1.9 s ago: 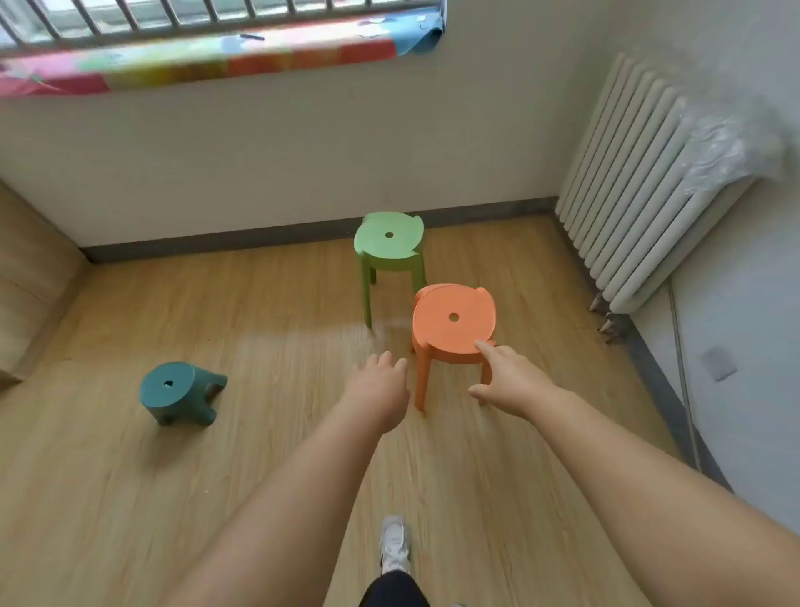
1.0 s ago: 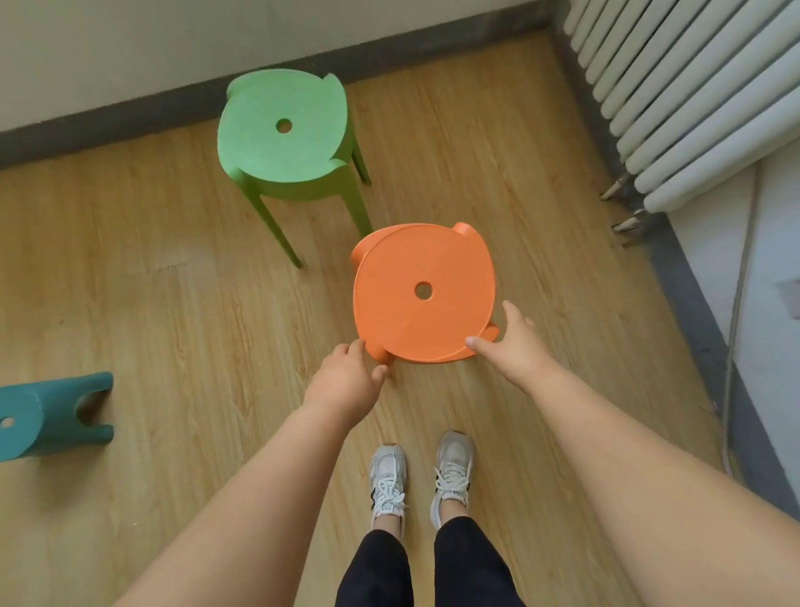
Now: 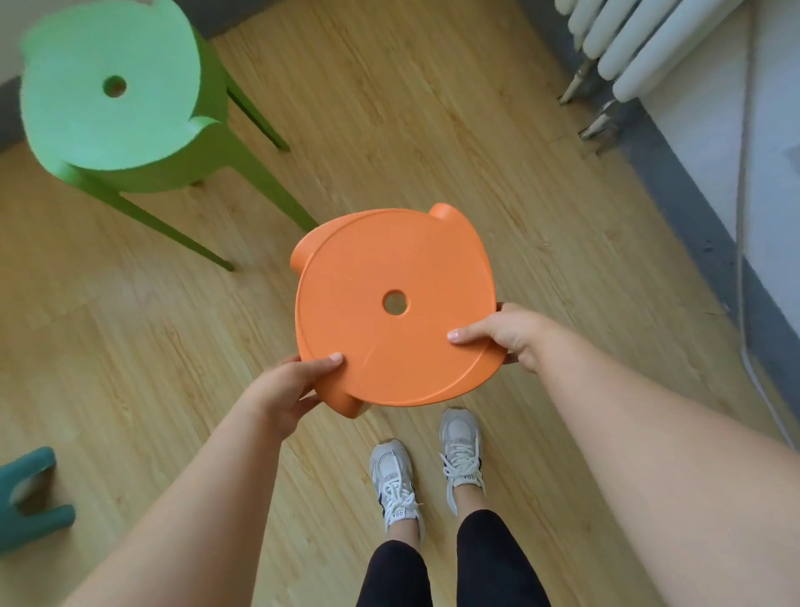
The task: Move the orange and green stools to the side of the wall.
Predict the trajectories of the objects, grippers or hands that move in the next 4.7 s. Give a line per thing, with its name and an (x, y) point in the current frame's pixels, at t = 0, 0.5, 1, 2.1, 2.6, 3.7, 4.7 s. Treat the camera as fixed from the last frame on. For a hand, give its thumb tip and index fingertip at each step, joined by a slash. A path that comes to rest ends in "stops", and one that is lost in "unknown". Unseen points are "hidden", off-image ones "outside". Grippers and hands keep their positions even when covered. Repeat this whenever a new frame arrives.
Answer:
orange plastic stool: (396, 305) (570, 369) outside outside outside stops
left hand: (341, 362)/(331, 354) (515, 392)/(502, 363) outside outside outside outside outside
right hand: (446, 340)/(461, 323) (621, 447)/(630, 434) outside outside outside outside outside

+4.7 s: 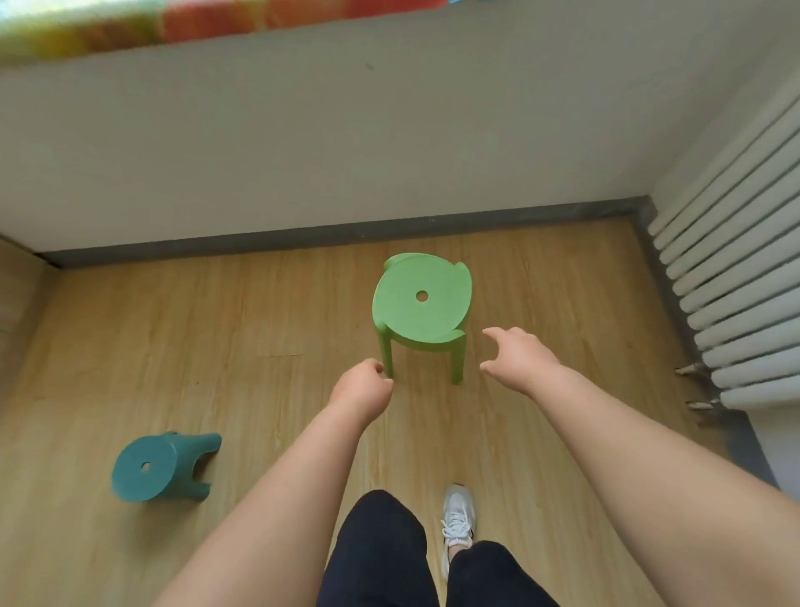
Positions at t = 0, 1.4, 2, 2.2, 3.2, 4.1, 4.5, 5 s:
green plastic stool: (422, 304) (423, 301) (447, 285) (472, 278) outside outside outside outside
left hand: (385, 376)/(379, 364) (395, 301)/(386, 303) (406, 289)/(409, 279) (424, 273)/(431, 261) (616, 563)/(642, 561) outside outside outside
right hand: (487, 360)/(486, 325) (451, 311)/(464, 307) (479, 301)/(482, 299) (502, 301)/(513, 302) outside outside unknown

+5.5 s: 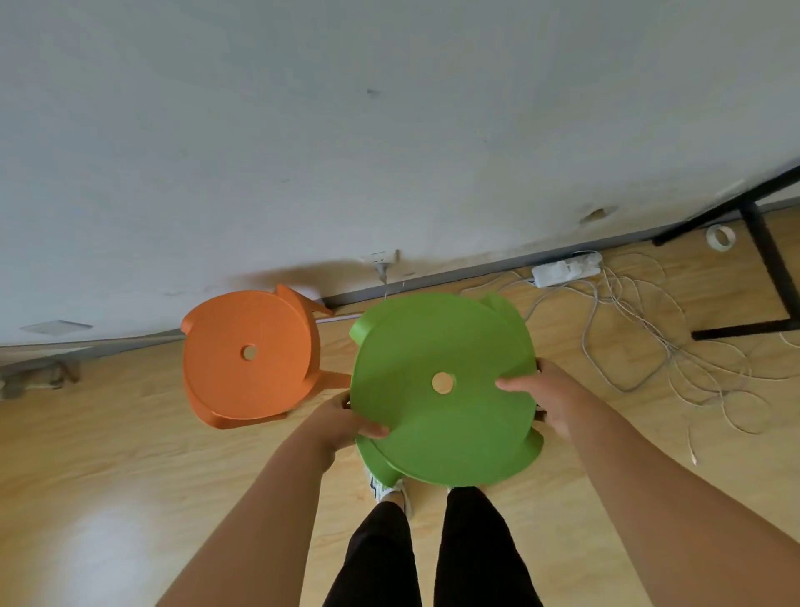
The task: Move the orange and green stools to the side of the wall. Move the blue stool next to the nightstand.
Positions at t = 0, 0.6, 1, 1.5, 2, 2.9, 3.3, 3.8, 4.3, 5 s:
green plastic stool: (444, 388) (411, 313) (405, 323) (383, 326) (383, 326) (383, 326) hidden hidden hidden hidden
left hand: (384, 440)/(370, 399) (377, 350)/(365, 333) (369, 355)/(350, 336) (372, 362)/(359, 355) (335, 508)/(289, 488) outside outside outside unknown
right hand: (492, 385)/(508, 364) (446, 304)/(450, 292) (439, 317)/(444, 303) (411, 306)/(423, 278) (351, 413)/(352, 364) outside outside unknown

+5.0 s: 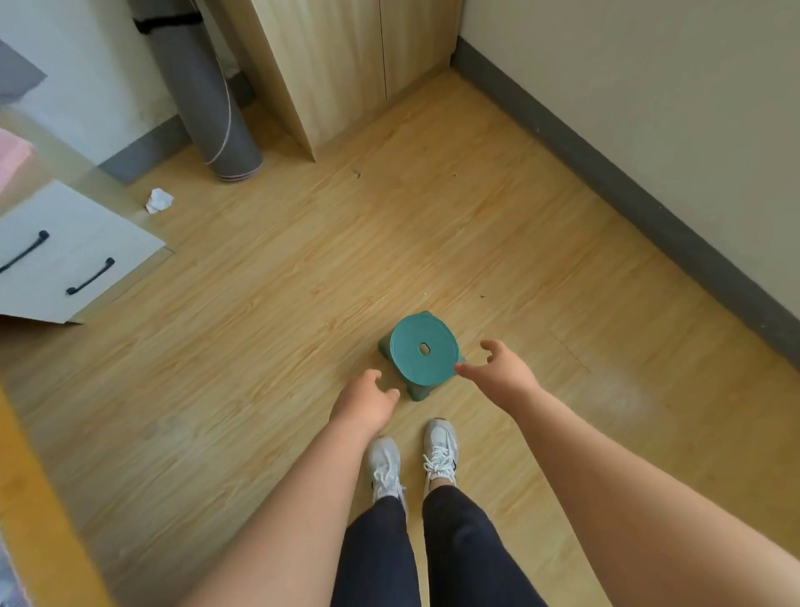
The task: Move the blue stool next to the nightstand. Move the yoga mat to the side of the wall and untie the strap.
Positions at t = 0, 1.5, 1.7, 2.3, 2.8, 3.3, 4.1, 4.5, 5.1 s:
small blue-teal stool: (422, 352) (404, 347) (374, 343) (234, 378) (126, 364) (137, 343) (151, 347) (161, 345) (161, 345)
left hand: (395, 386)/(377, 369) (390, 366)/(383, 357) (356, 367)/(348, 354) (188, 402)/(185, 392) (63, 381)/(69, 377) (86, 368)/(95, 370) (106, 361)/(114, 362) (46, 332)/(53, 332) outside
right hand: (455, 362)/(482, 338) (417, 332)/(419, 317) (381, 320)/(388, 309) (216, 353)/(236, 334) (98, 338)/(125, 324) (112, 331)/(136, 315) (145, 330)/(151, 320) (75, 312)/(96, 296) outside

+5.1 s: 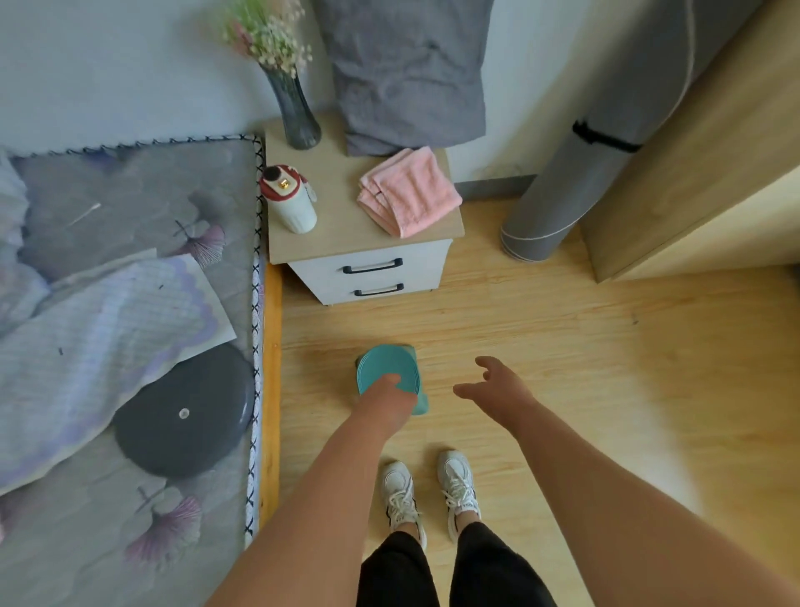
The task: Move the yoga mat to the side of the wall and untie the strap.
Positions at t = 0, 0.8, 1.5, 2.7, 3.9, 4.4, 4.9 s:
rolled gray and pink yoga mat: (609, 135) (609, 135) (609, 135) (614, 132) (647, 242) (750, 402) outside
left hand: (409, 396)/(397, 373) (593, 264)/(568, 245) (688, 109)/(664, 102) outside (785, 104)/(778, 110) outside outside
right hand: (456, 387)/(478, 358) (650, 287)/(672, 265) (748, 116)/(768, 102) outside outside outside outside

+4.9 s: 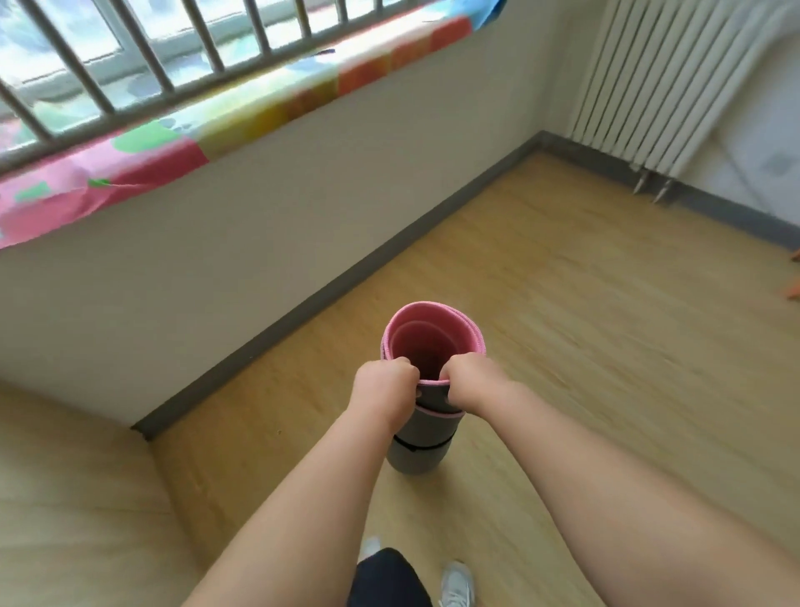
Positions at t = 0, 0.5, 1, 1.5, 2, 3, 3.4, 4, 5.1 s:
rolled gray and pink yoga mat: (426, 398) (480, 285) (515, 215) (548, 152) (584, 109) (618, 63) (629, 79) (625, 165) (591, 213)
left hand: (416, 384)/(410, 383) (477, 270)/(473, 273) (514, 199)/(516, 205) (536, 146)/(538, 152) (578, 105)/(580, 110) (611, 64)/(614, 71) (618, 89)/(651, 72) (621, 180)/(630, 174) (598, 225)/(604, 222)
right hand: (465, 388)/(453, 399) (505, 290)/(498, 294) (528, 227)/(529, 228) (549, 169)/(548, 171) (583, 125)/(584, 127) (612, 87)/(618, 82) (633, 101)/(634, 104) (666, 196)/(674, 198) (638, 243)/(648, 240)

